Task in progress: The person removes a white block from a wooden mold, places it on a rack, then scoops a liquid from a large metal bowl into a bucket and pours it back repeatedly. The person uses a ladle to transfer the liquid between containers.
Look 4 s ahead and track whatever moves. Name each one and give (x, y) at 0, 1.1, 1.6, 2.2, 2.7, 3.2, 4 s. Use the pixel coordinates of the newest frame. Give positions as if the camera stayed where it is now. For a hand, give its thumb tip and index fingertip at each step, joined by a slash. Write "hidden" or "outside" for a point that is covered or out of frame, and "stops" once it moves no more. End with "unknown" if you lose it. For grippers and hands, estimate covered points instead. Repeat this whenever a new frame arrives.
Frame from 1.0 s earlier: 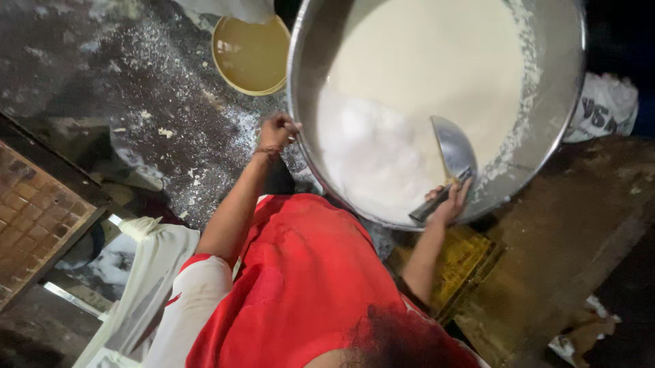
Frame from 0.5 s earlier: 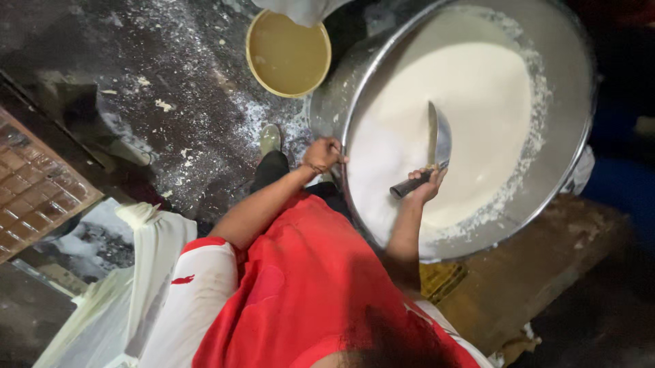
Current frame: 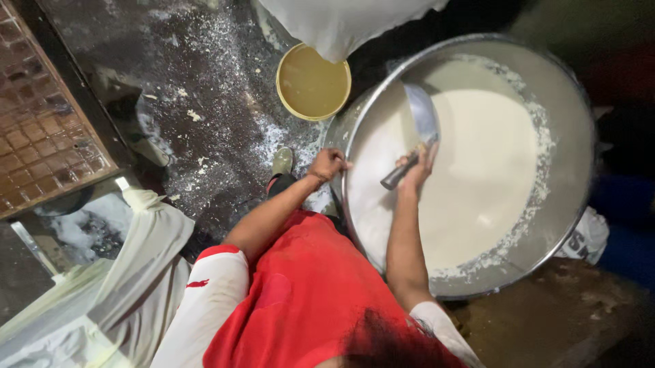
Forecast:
metal ladle with dark handle: (422, 122) (473, 236) (444, 197) (417, 128) (421, 179) (470, 227) (441, 176)
left hand: (351, 164)/(345, 164) (340, 151)/(334, 148) (354, 176)/(345, 171) (354, 164)/(346, 163) (346, 147)/(342, 148) (341, 149)/(336, 148) (359, 177)/(350, 171)
right hand: (424, 145)/(423, 143) (471, 261)/(487, 252) (444, 225)/(453, 220) (420, 161)/(435, 152) (434, 198)/(443, 179) (473, 249)/(488, 236) (440, 207)/(451, 202)

